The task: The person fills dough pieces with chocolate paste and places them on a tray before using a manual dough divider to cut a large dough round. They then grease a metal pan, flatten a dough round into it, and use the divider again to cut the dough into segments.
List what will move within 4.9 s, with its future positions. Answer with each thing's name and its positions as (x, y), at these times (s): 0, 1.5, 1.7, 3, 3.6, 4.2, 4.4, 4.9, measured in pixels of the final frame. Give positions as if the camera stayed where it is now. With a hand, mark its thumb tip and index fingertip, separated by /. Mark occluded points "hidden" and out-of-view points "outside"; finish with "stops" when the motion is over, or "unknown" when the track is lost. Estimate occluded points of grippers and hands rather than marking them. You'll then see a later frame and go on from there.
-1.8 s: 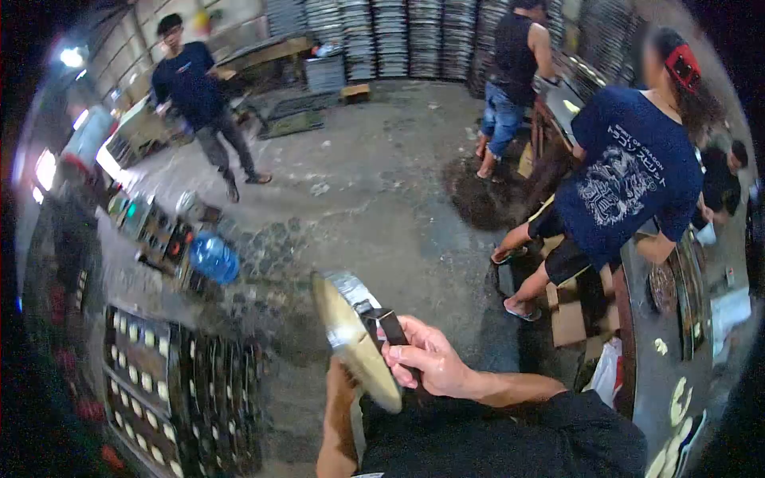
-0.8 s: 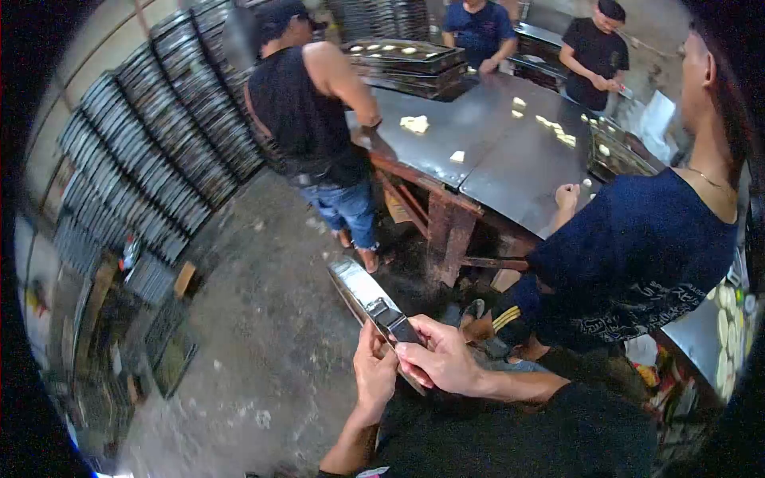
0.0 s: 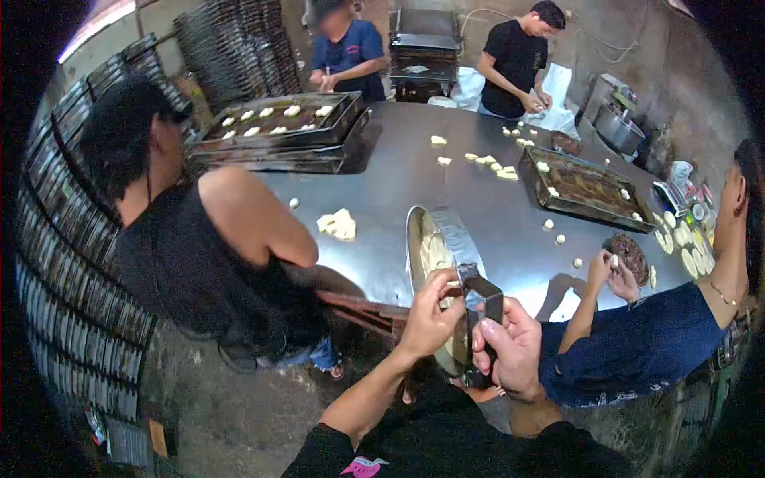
round metal pan with handle: (445, 272) (391, 103) (401, 109) (388, 94) (394, 97) (403, 98) (407, 96) (410, 93)
batch of cut dough segments: (435, 257) hidden hidden (396, 142) (403, 141) (411, 134) stops
left hand: (462, 299)/(463, 275) (386, 110)/(391, 107) (391, 122)/(394, 120) (428, 123)/(432, 114) (425, 121)/(426, 120) (424, 133)/(423, 130) (423, 134)/(423, 130) (407, 131)/(410, 124)
right hand: (484, 321)/(479, 308) (396, 108)/(401, 105) (395, 121)/(401, 118) (398, 97)/(404, 96) (401, 95)/(407, 95) (409, 94)/(413, 91) (416, 98)/(420, 94) (424, 102)/(429, 97)

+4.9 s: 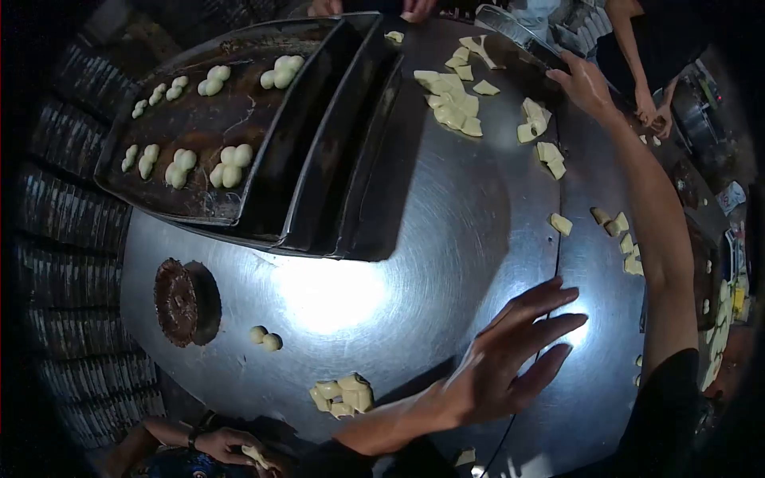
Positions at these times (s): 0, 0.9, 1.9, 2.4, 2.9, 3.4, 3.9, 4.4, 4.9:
round metal pan with handle: (516, 33) (674, 162) hidden outside outside outside outside outside (684, 428)
left hand: (564, 351)/(582, 316) (423, 431)/(427, 407) outside outside outside unknown
right hand: (551, 71)/(561, 60) (687, 162)/(685, 168) unknown

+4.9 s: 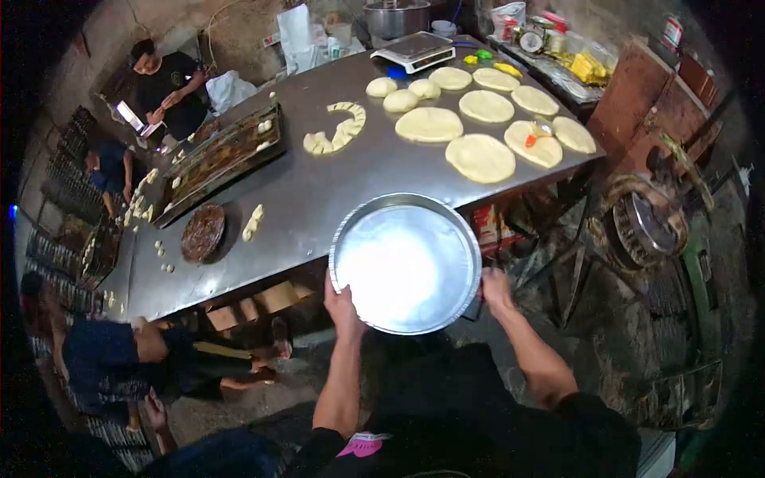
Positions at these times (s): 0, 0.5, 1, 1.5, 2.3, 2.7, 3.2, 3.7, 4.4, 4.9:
round metal pan with handle: (405, 264) (363, 219) (348, 231) (345, 233) (374, 194) (373, 194) (362, 200) (363, 206) (354, 193) (354, 193)
pastry brush with orange-tipped handle: (537, 133) (537, 133) (537, 90) (515, 66) (360, 223) (406, 215) (389, 175) (376, 210) (518, 146) (547, 129)
left hand: (352, 287)/(339, 264) (322, 226)/(310, 216) (316, 213)/(304, 225) (321, 216)/(305, 224) (316, 200)/(311, 199) (314, 195)/(311, 194) (303, 200)/(301, 196) (302, 206)/(300, 204) (426, 132)/(426, 128) (483, 136)/(484, 132)
right hand: (485, 270)/(478, 281) (509, 159)/(513, 160) (531, 84)/(529, 80) (517, 61)/(517, 58) (355, 209)/(355, 211) (395, 188)/(396, 188) (370, 165)/(371, 166) (370, 199)/(367, 194) (518, 133)/(516, 126) (500, 147)/(499, 141)

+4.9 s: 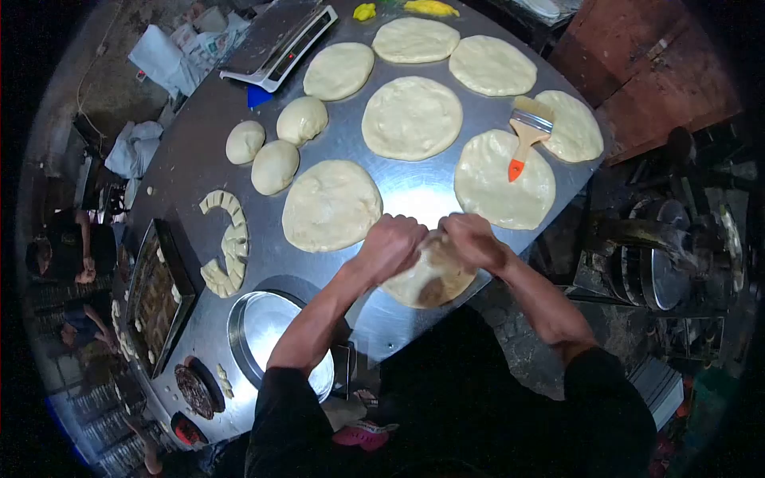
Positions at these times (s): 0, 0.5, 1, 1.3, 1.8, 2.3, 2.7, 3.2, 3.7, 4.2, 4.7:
round metal pan with handle: (281, 349) (281, 349) (281, 349) (281, 349) (300, 354) (309, 360) (317, 359) (326, 355) (324, 350) (328, 341) (323, 352)
flat dough round: (430, 268) (408, 269) (253, 378) (280, 349) (304, 352) (311, 354) (317, 354) (328, 351) (327, 349) (330, 341) (321, 353)
left hand: (412, 251)/(413, 237) (377, 265)/(381, 252) (223, 377)/(227, 365) (268, 355)/(244, 340) (297, 367)/(273, 353) (299, 362)/(277, 344) (303, 350)/(285, 331) (313, 350)/(294, 331) (319, 344)/(297, 322) (268, 340)/(262, 326) (272, 354)/(265, 340)
right hand: (448, 244)/(444, 221) (422, 276)/(422, 252) (249, 379)/(246, 359) (258, 349)/(253, 325) (285, 348)/(273, 325) (285, 341)/(285, 318) (298, 342)/(297, 319) (311, 338)/(311, 315) (295, 329)/(299, 306) (285, 358)/(275, 329) (287, 355)/(275, 325)

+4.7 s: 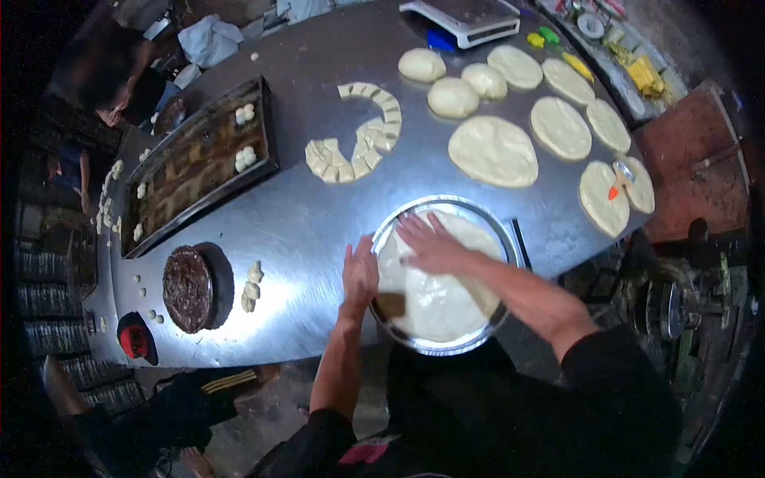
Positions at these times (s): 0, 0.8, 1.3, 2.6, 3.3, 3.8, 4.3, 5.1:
round metal pan with handle: (443, 276) (432, 277) (418, 283) (430, 286) (421, 282) (428, 279) (436, 270) (429, 279)
left hand: (373, 263)/(372, 243) (363, 254)/(361, 243) (361, 263)/(351, 242) (427, 266)/(419, 240) (368, 244)/(367, 232) (364, 267)/(355, 246) (378, 234)/(374, 215) (372, 268)/(357, 246)
right hand: (408, 264)/(405, 228) (382, 289)/(376, 254) (395, 261)/(390, 233) (445, 242)/(443, 223) (376, 304)/(369, 274) (401, 259)/(396, 226) (426, 237)/(424, 208) (406, 256)/(404, 226)

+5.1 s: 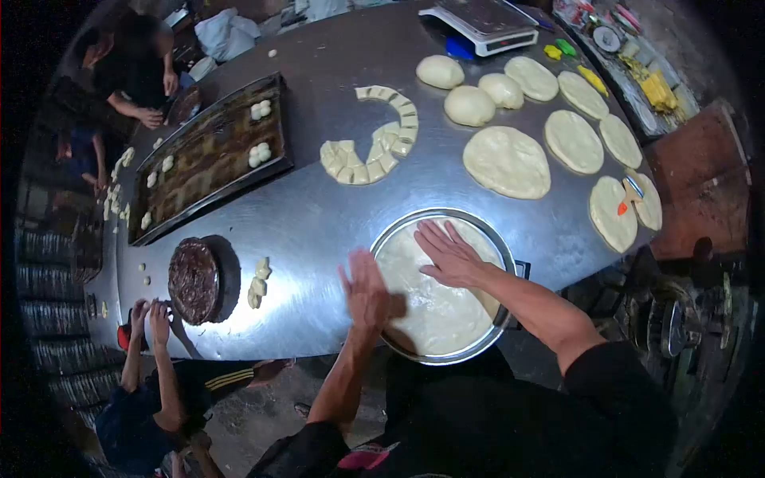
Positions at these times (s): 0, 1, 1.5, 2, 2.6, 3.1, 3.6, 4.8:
left hand: (382, 271)/(369, 248) (425, 268)/(419, 238) (434, 263)/(427, 233) (459, 275)/(452, 241) (450, 267)/(451, 234) (437, 247)/(435, 224) (385, 262)/(383, 243) (379, 291)/(374, 272)
right hand: (417, 261)/(416, 231) (442, 265)/(447, 234) (451, 265)/(456, 237) (500, 260)/(507, 235) (458, 266)/(471, 237) (459, 254)/(463, 229) (437, 254)/(442, 231) (402, 312)/(391, 287)

